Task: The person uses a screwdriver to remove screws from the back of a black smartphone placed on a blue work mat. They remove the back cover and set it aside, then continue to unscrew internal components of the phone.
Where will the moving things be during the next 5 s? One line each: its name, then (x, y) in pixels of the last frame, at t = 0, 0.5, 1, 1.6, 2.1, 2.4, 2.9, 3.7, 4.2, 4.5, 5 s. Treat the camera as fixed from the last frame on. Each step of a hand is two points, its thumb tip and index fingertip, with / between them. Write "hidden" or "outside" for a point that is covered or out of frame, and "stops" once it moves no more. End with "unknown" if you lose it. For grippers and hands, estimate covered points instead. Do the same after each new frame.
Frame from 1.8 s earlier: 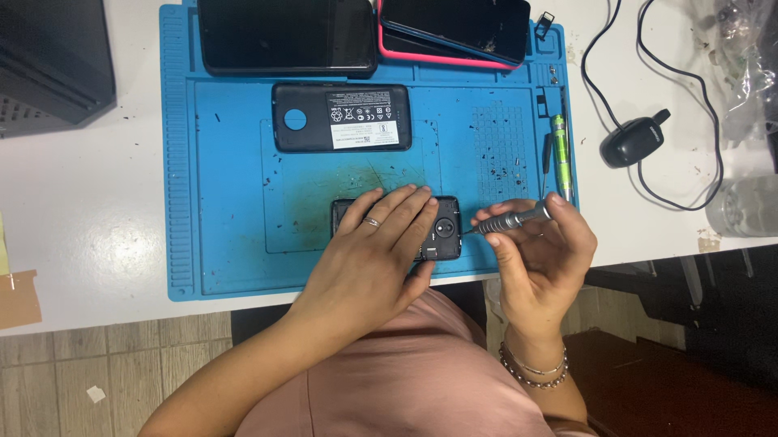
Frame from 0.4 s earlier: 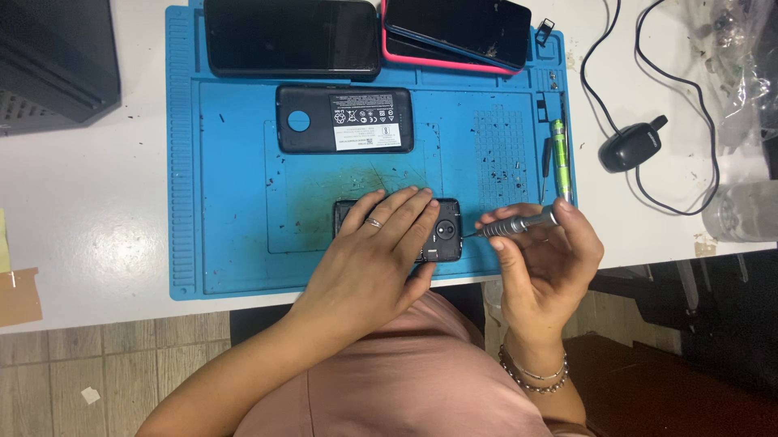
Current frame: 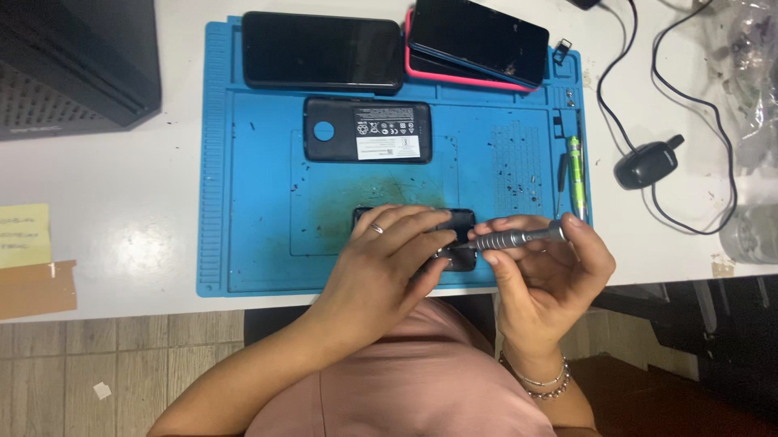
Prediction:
silver precision screwdriver: (513, 239) (538, 232) (558, 232) (523, 231) (487, 245) (485, 245) (479, 252) (476, 257) (476, 255) (471, 260) (478, 253)
left hand: (447, 258)/(451, 235) (407, 197)/(406, 196) (400, 207)/(402, 190) (425, 275)/(425, 227) (426, 274)/(422, 228) (424, 274)/(421, 228) stops
right hand: (492, 249)/(565, 223) (516, 237)/(601, 221) (531, 233)/(615, 219) (503, 240)/(571, 209) (469, 260)/(525, 222) (469, 261)/(522, 224) (465, 270)/(511, 234) (456, 279)/(510, 239) (452, 276)/(506, 236) (452, 288)/(500, 243) (471, 269)/(507, 232)

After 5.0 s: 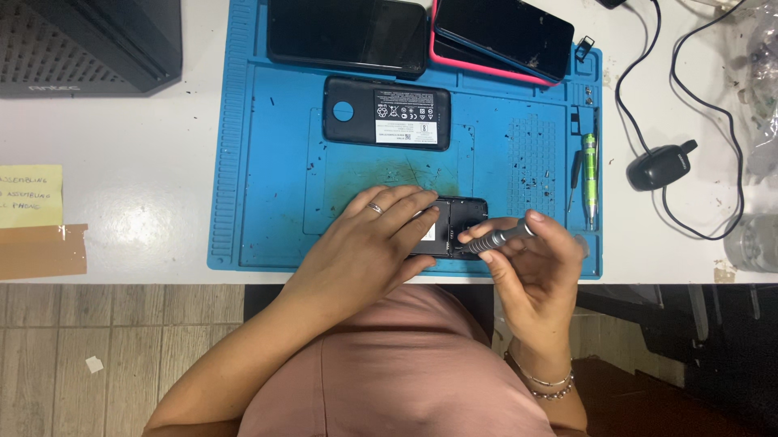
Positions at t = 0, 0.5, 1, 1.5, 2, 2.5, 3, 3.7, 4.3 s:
silver precision screwdriver: (496, 238) (521, 239) (500, 240) (492, 245) (492, 245) (494, 242) stops
left hand: (432, 261)/(435, 213) (446, 263)/(454, 237) (446, 263)/(456, 232) (442, 264)/(455, 232) (443, 265)/(454, 231) (443, 265)/(454, 232) (443, 264)/(454, 233) (442, 264)/(453, 232) (443, 264)/(449, 237)
right hand: (486, 255)/(528, 218) (501, 255)/(570, 218) (479, 261)/(537, 221) (473, 265)/(527, 227) (468, 264)/(530, 228) (477, 260)/(530, 227) (484, 258)/(524, 223) (465, 264)/(526, 218) (477, 257)/(523, 217)

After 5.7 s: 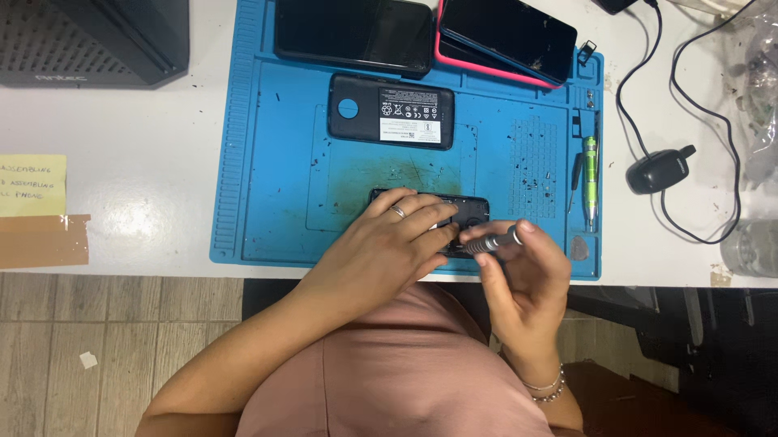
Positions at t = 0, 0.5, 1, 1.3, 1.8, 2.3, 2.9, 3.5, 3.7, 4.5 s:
silver precision screwdriver: (491, 243) (490, 243) (494, 238) (490, 242) (493, 241) (493, 244) (497, 239) (510, 232) (508, 216) (496, 212)
left hand: (443, 261)/(450, 236) (442, 263)/(452, 234) (443, 262)/(455, 229) (443, 263)/(455, 230) (444, 262)/(456, 229) (443, 262)/(455, 229) (445, 263)/(455, 230) (442, 263)/(456, 212) (443, 263)/(448, 216) (443, 262)/(449, 214)
right hand: (483, 257)/(523, 226) (471, 262)/(526, 226) (465, 258)/(524, 224) (473, 259)/(521, 226) (497, 252)/(528, 228) (479, 261)/(528, 231) (481, 255)/(529, 225) (493, 246)/(552, 219) (493, 229)/(553, 201) (479, 231)/(530, 200)

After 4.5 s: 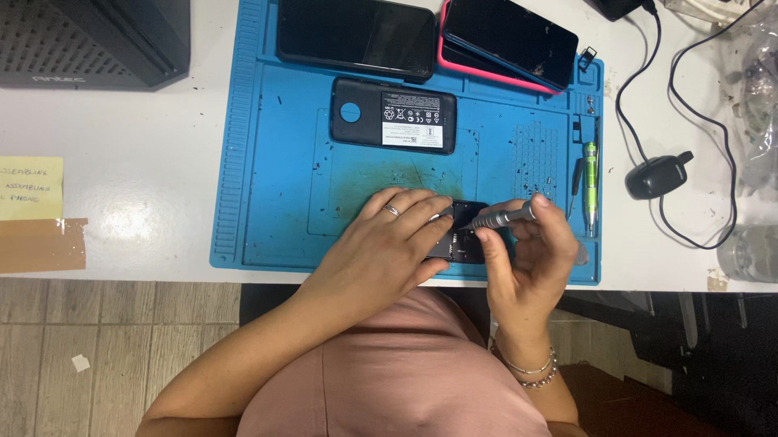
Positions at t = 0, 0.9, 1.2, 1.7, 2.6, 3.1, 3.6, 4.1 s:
right hand: (482, 236)/(534, 206) (481, 233)/(527, 198) (474, 232)/(539, 192) (476, 231)/(528, 192) (470, 235)/(525, 195) (494, 231)/(529, 197) (500, 228)/(537, 193) (502, 228)/(537, 194)

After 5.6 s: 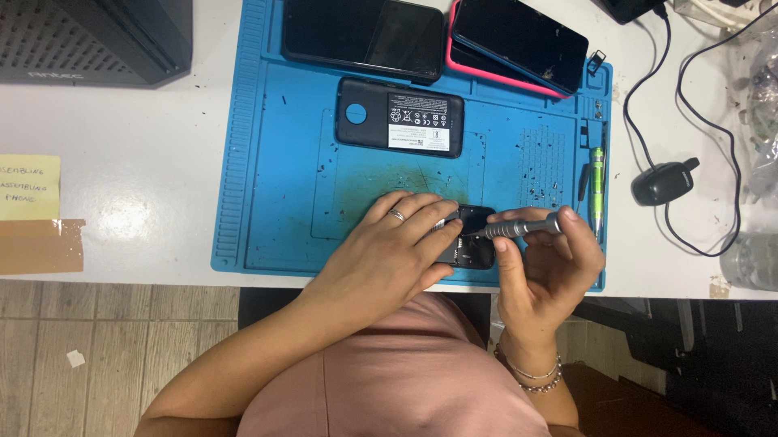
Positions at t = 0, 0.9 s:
silver precision screwdriver: (515, 227) (503, 169)
left hand: (448, 272)/(460, 223) (458, 248)/(447, 194)
right hand: (502, 240)/(562, 216) (483, 179)/(546, 148)

